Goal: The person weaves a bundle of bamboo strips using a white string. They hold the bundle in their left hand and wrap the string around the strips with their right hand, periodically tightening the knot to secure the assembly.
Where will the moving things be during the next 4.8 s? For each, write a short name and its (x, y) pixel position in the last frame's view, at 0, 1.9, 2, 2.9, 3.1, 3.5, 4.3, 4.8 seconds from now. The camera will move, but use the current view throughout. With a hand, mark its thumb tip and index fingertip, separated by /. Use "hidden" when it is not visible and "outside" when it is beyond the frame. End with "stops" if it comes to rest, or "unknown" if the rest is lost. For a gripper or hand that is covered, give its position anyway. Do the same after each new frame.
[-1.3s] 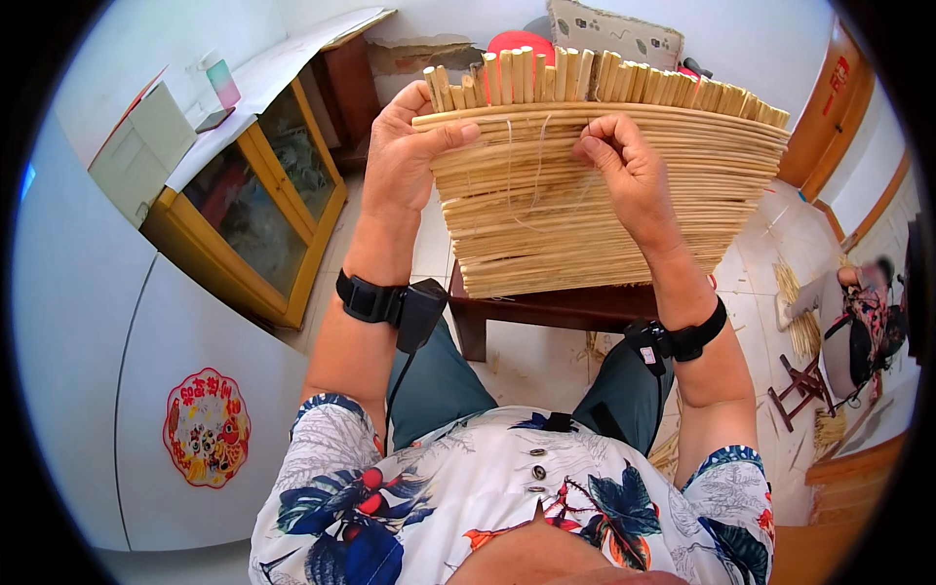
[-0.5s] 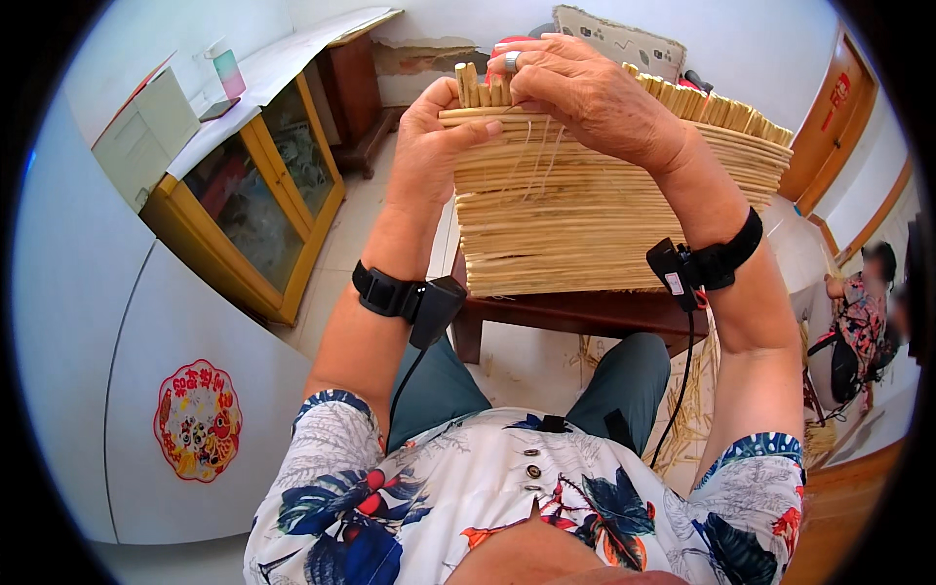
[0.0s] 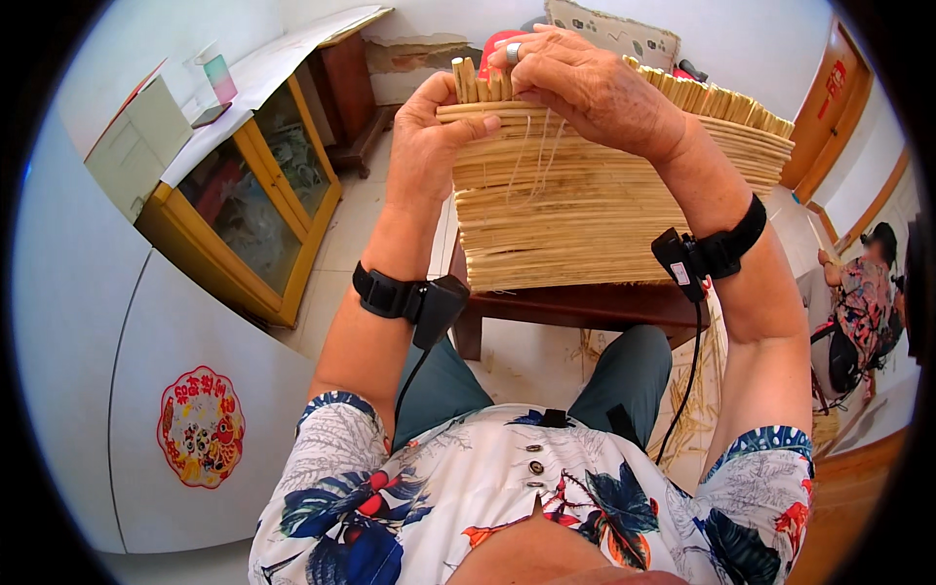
woven bamboo strip panel: (597, 181) hidden hidden (602, 166) (620, 205) (614, 319) (622, 336) (616, 344)
white string with needle: (544, 154) (524, 185) (524, 185) (538, 228) (556, 272) (614, 349) (610, 365) (596, 378)
right hand: (532, 91)/(528, 81) (544, 138)/(533, 145) (544, 138)/(533, 145) (577, 179)/(564, 184) (592, 267)/(576, 264) (594, 402)/(583, 390) (589, 412)/(580, 393) (568, 423)/(559, 399)

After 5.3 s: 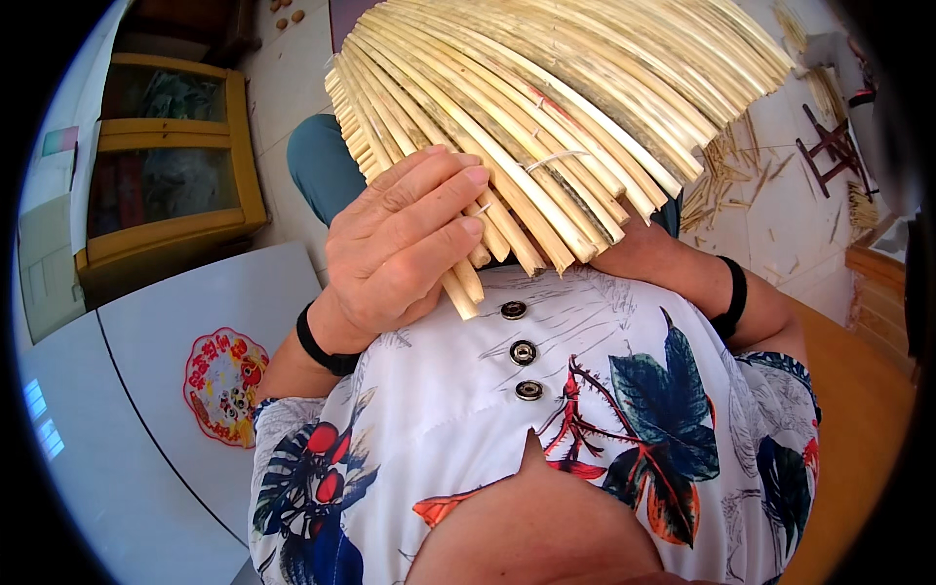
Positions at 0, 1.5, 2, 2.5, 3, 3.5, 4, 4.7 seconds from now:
woven bamboo strip panel: (559, 99) (538, 110) (536, 106) (535, 103) (550, 76) (554, 84) (559, 88) (550, 63)
white string with needle: (556, 156) (564, 159) (568, 156) (568, 154) (586, 135) (579, 137) (585, 143) (579, 122)
left hand: (479, 232)/(475, 216) (480, 228)/(475, 223) (483, 225)/(477, 219) (480, 224)/(478, 216) (477, 205)/(497, 179) (486, 204)/(499, 184) (493, 212)/(504, 189) (478, 181)/(505, 158)
right hand: (541, 241)/(507, 199) (538, 225)/(519, 176) (539, 220)/(523, 167) (539, 213)/(523, 161) (557, 206)/(543, 174) (558, 202)/(544, 162) (554, 204)/(537, 160) (564, 164)/(543, 168)

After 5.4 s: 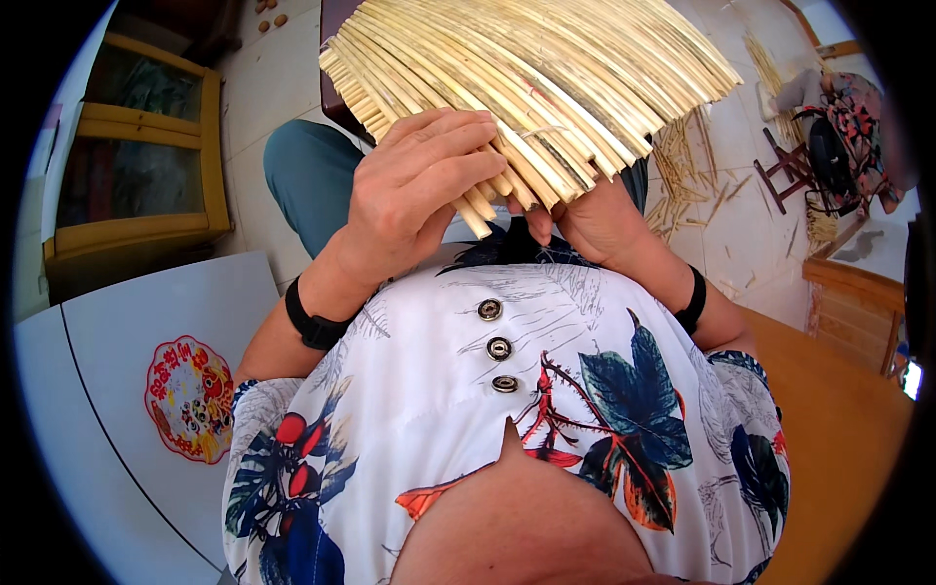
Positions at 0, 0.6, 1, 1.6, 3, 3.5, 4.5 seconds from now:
woven bamboo strip panel: (534, 76) (538, 78) (539, 79) (538, 84) (488, 51) (476, 31) (464, 21)
white string with needle: (546, 130) (555, 133) (556, 137) (548, 140) (425, 129) (411, 106) (402, 101)
left hand: (472, 178)/(495, 155) (492, 184)/(523, 160) (498, 185)/(527, 162) (492, 193)/(515, 165) (425, 151)/(429, 134) (417, 113)/(403, 94) (411, 105)/(402, 92)
right hand: (533, 156)/(515, 156) (546, 164)/(524, 155) (553, 161)/(530, 144) (527, 182)/(515, 159) (430, 127)/(422, 117) (406, 96)/(409, 89) (397, 95)/(400, 88)

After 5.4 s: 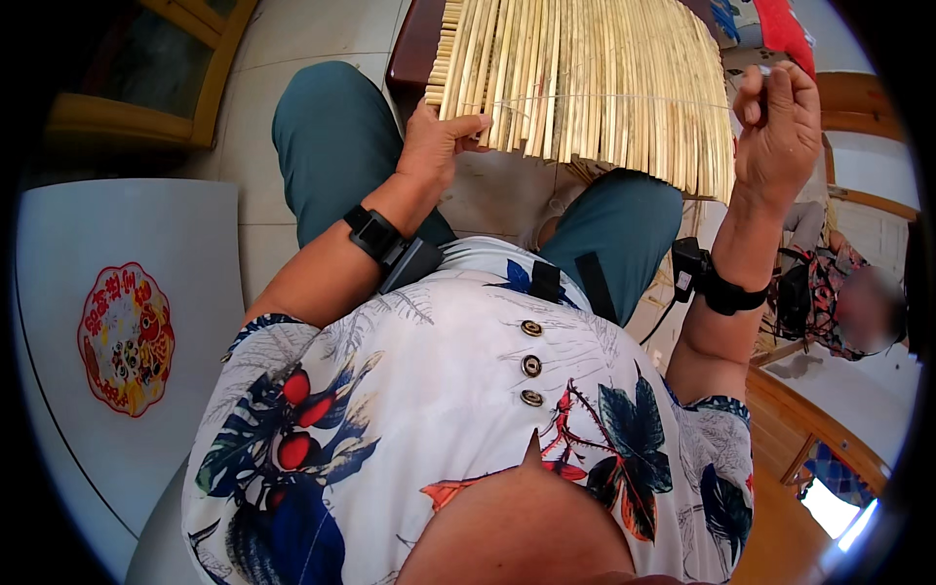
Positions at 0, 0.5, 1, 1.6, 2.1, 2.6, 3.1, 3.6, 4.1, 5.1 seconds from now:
white string with needle: (614, 99) (621, 99) (538, 107) (524, 110) (513, 102) (484, 99) (480, 101) (472, 102) (475, 111) hidden
left hand: (488, 119)/(481, 91) (488, 116)/(482, 92) (484, 118)/(494, 110) (489, 120)/(494, 105) (489, 120)/(493, 104) (491, 121)/(493, 106) (491, 121)/(496, 106) (494, 121)/(497, 107) (500, 123)/(505, 109) unknown
right hand: (775, 76)/(768, 61) (794, 88)/(791, 70) (594, 70)/(588, 66) (555, 82)/(549, 81) (533, 73)/(529, 70) (519, 92)/(524, 91) (518, 94)/(523, 91) (511, 90)/(524, 90) (515, 100)/(525, 98) (633, 44)/outside

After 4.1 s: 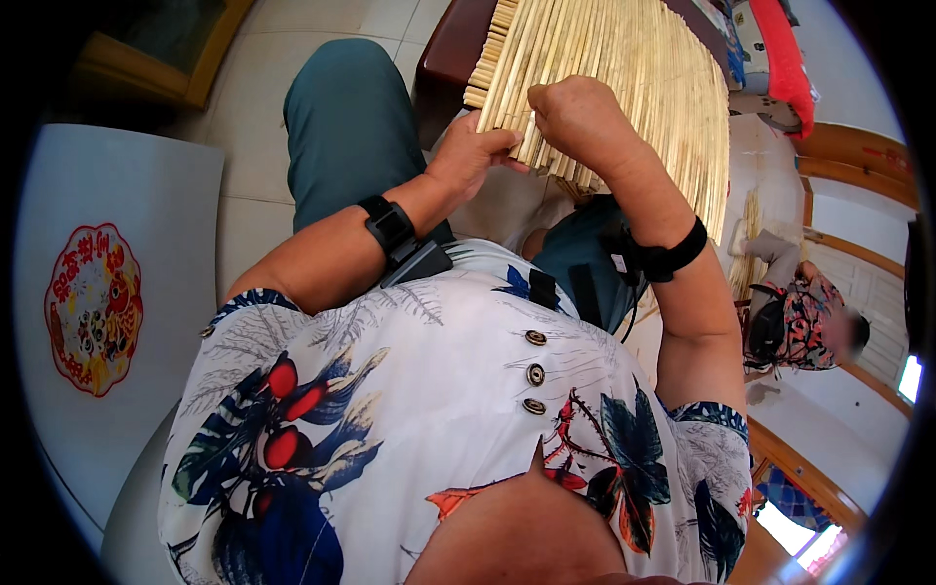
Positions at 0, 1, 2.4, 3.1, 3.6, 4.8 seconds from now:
woven bamboo strip panel: (611, 85) hidden (696, 185) (692, 175) (684, 169) (691, 191)
white string with needle: (524, 114) hidden (661, 331) hidden hidden hidden
right hand: (540, 110)/(548, 110) (677, 82)/(808, 71) (607, 252)/(613, 206) (620, 254)/(626, 233) (594, 255)/(586, 251) (610, 279)/(639, 255)

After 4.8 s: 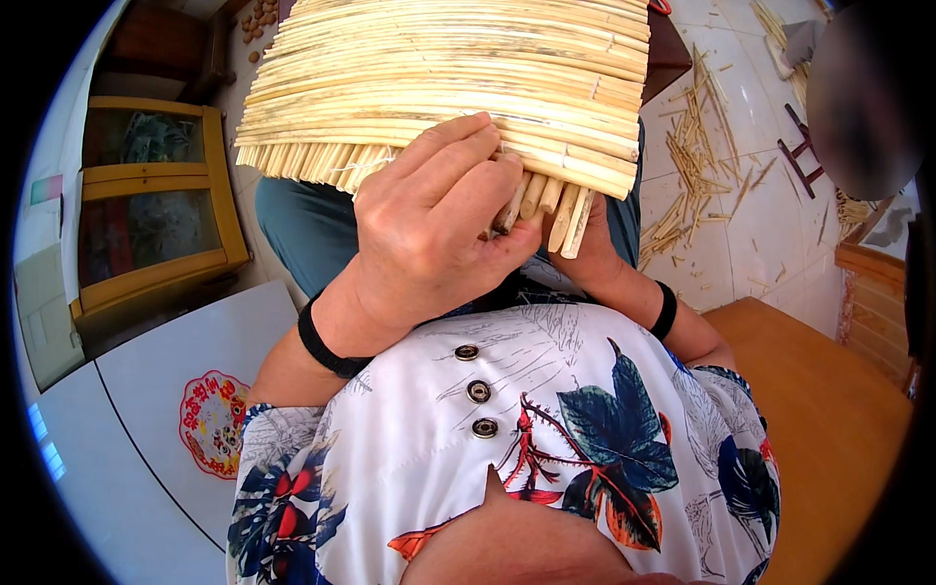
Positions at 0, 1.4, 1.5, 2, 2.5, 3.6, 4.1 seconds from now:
woven bamboo strip panel: (456, 80) (462, 80) (460, 80) (462, 76) (457, 72) (453, 70) (447, 63)
white string with needle: hidden hidden hidden hidden hidden (548, 126) (549, 219)
left hand: (512, 198)/(511, 160) (518, 198)/(517, 159) (517, 197)/(516, 158) (510, 183)/(517, 139) (516, 184)/(524, 137) (525, 176)/(536, 129) (524, 158)/(527, 121)
right hand: (523, 203)/(519, 162) (532, 200)/(536, 152) (534, 198)/(538, 151) (527, 192)/(517, 157) (523, 190)/(525, 144) (565, 144)/(550, 120) (564, 133)/(538, 115)

